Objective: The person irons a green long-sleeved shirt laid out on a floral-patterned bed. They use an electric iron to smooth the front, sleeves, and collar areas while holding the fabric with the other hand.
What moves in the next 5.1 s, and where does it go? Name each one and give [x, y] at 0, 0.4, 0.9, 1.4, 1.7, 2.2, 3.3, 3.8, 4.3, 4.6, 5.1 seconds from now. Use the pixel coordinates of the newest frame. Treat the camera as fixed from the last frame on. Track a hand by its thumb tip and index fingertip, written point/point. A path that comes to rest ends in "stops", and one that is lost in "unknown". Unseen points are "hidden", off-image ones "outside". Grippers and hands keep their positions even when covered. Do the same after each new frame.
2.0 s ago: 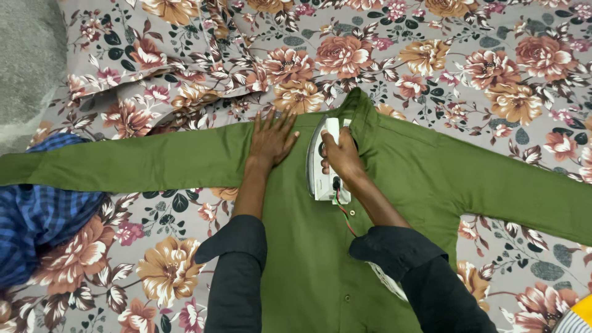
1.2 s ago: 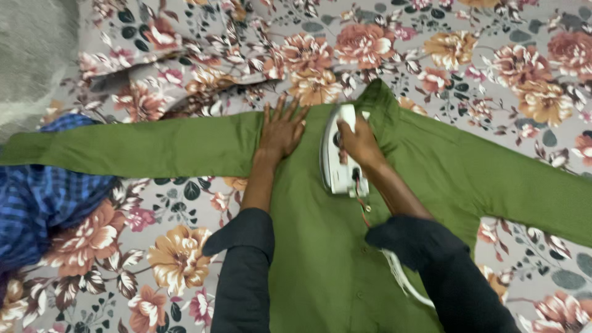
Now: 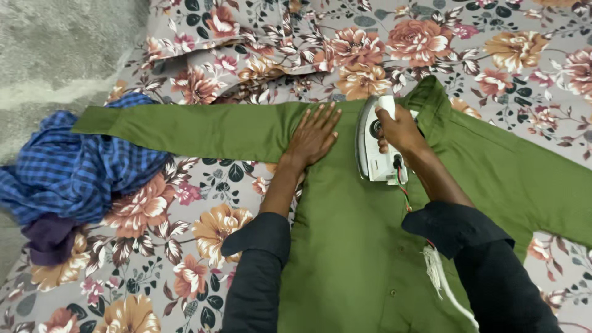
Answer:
white electric iron: [379, 141] [375, 148] [370, 147] [365, 151] [359, 149] [356, 151] [351, 149] [347, 151] [347, 156] [344, 171] [341, 181]
left hand: [337, 133]/[339, 109] [329, 133]/[337, 110] [327, 133]/[332, 109] [324, 133]/[328, 111] [323, 133]/[325, 111] [316, 132]/[323, 110] [332, 281]/[320, 243] [327, 284]/[317, 245] [323, 303]/[312, 264] [320, 310]/[310, 271] [317, 311]/[307, 273]
right hand: [377, 109]/[377, 119] [373, 119]/[375, 126] [367, 117]/[371, 127] [360, 122]/[362, 133] [354, 121]/[357, 131] [349, 124]/[352, 134] [349, 122]/[368, 114] [346, 131]/[362, 108] [345, 135]/[360, 113] [342, 154]/[358, 128] [337, 162]/[352, 135]

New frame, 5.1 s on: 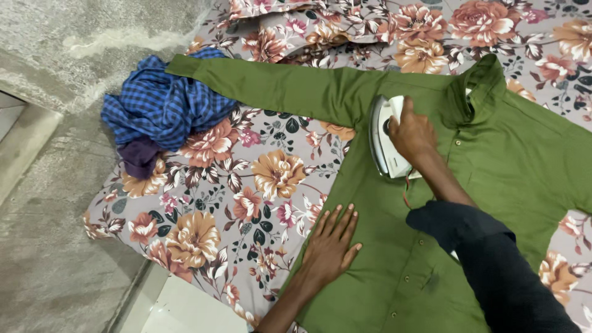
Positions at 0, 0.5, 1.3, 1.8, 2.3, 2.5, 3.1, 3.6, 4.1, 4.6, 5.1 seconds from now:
white electric iron: [391, 138] [386, 148] [380, 161] [381, 177] [379, 195] [376, 189] [367, 224] [363, 240] [353, 260] [342, 285] [334, 296]
left hand: [359, 244]/[352, 213] [360, 241]/[354, 209] [360, 252]/[353, 221] [346, 290]/[336, 257] [338, 303]/[325, 269] [334, 309]/[320, 274] [328, 314]/[309, 279] [327, 316]/[304, 282] [324, 316]/[301, 283] [321, 317]/[300, 284] [314, 314]/[301, 286]
right hand: [391, 120]/[408, 96] [386, 130]/[403, 107] [378, 142]/[396, 120] [380, 161]/[395, 138] [377, 179]/[390, 154] [373, 172]/[387, 149] [365, 210]/[376, 182] [358, 224]/[367, 194] [350, 248]/[358, 215] [339, 274]/[346, 241] [333, 288]/[339, 252]

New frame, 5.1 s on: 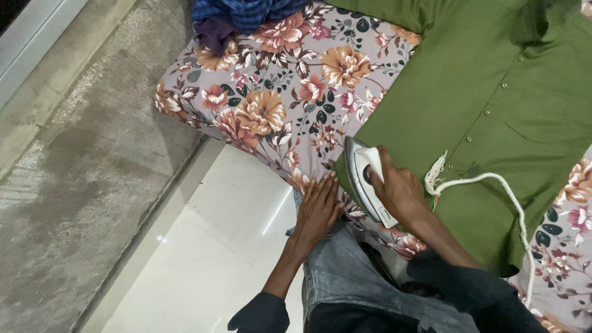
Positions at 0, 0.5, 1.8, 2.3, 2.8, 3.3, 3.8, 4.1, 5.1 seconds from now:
white electric iron: [369, 181] [367, 182] [406, 213] [411, 233] [425, 242] [429, 227] [446, 204] [517, 230] [473, 85]
green long-sleeved shirt: [487, 115] [487, 115] [487, 115] [487, 115] [475, 123] [477, 126] [472, 119] [458, 139] [471, 121]
left hand: [343, 203]/[336, 178] [339, 200]/[337, 178] outside outside outside outside [411, 72]/[424, 39] [427, 173]/[427, 171] [443, 167]/[446, 145]
right hand: [371, 172]/[381, 146] [367, 172]/[377, 146] [430, 231]/[430, 226] [427, 259]/[433, 256] [448, 273]/[449, 263] [451, 256]/[451, 246] [471, 226]/[465, 219] [541, 255]/[538, 247] [479, 68]/[492, 70]

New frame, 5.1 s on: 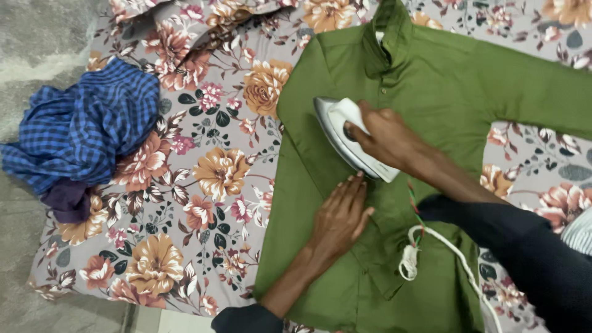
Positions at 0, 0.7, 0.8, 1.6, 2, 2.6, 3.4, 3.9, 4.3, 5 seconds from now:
white electric iron: [354, 139] [334, 112] [333, 112] [326, 82] [331, 79] [338, 85] [335, 89] [336, 102] [341, 99] [332, 121]
left hand: [374, 219]/[365, 193] [361, 271]/[376, 207] [360, 271]/[376, 205] [358, 269]/[368, 201] [315, 98]/[290, 74] [310, 104]/[280, 80] [300, 102]/[278, 79] [294, 103]/[277, 79] [356, 187]/[334, 153] [399, 274]/[385, 238]
right hand: [349, 124]/[363, 115] [327, 92]/[344, 88] [326, 90]/[344, 84] [320, 61]/[339, 52] [322, 58]/[340, 47] [330, 62]/[349, 52] [330, 69]/[350, 53] [328, 83]/[347, 72] [332, 81]/[350, 72] [320, 100]/[337, 92]

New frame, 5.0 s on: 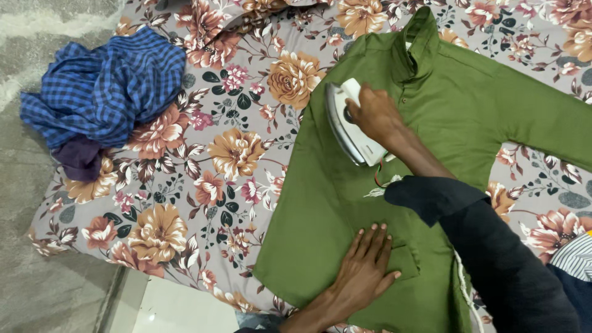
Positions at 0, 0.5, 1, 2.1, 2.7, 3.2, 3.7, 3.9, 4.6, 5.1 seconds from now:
white electric iron: [354, 123] [357, 125] [365, 103] [370, 102] [363, 125] [344, 119] [347, 129] [351, 152] [358, 165] [392, 174]
left hand: [397, 274]/[387, 239] [387, 257]/[388, 248] [339, 105]/[327, 80] [327, 109]/[317, 82] [383, 221]/[376, 188] [410, 300]/[414, 267] [412, 315]/[418, 271] [412, 312]/[418, 270] [414, 312]/[418, 269] [407, 301]/[404, 279]
right hand: [347, 102]/[363, 98] [354, 104]/[370, 97] [360, 87]/[374, 78] [366, 81]/[385, 76] [355, 105]/[370, 102] [340, 103]/[356, 96] [344, 113]/[360, 109] [348, 138]/[366, 132] [356, 151]/[374, 142] [396, 166]/[410, 156]

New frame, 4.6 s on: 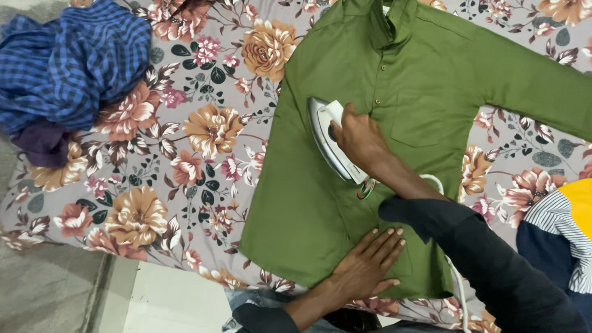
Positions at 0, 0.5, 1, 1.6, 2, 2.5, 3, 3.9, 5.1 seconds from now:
white electric iron: [337, 140] [372, 146] [589, 324] [393, 215] [429, 231] [447, 184] [372, 178] [374, 212] [495, 221]
green long-sleeved shirt: [365, 143] [365, 143] [365, 143] [368, 140] [366, 143] [370, 147] [369, 143] [371, 145] [383, 151]
left hand: [398, 281]/[401, 240] [392, 272]/[388, 251] outside/[510, 297] [339, 229]/[331, 209] [368, 148]/[337, 125] [418, 257]/[396, 217] [419, 308]/[410, 259] [406, 317]/[402, 273] [394, 295]/[403, 272]
right hand: [334, 125]/[352, 114] [375, 138]/[389, 127] [538, 271]/[566, 263] [402, 213]/[416, 206] [439, 224]/[453, 216] [455, 180]/[476, 171] [371, 163]/[384, 154] [375, 201]/[391, 195] [508, 219]/[510, 213]

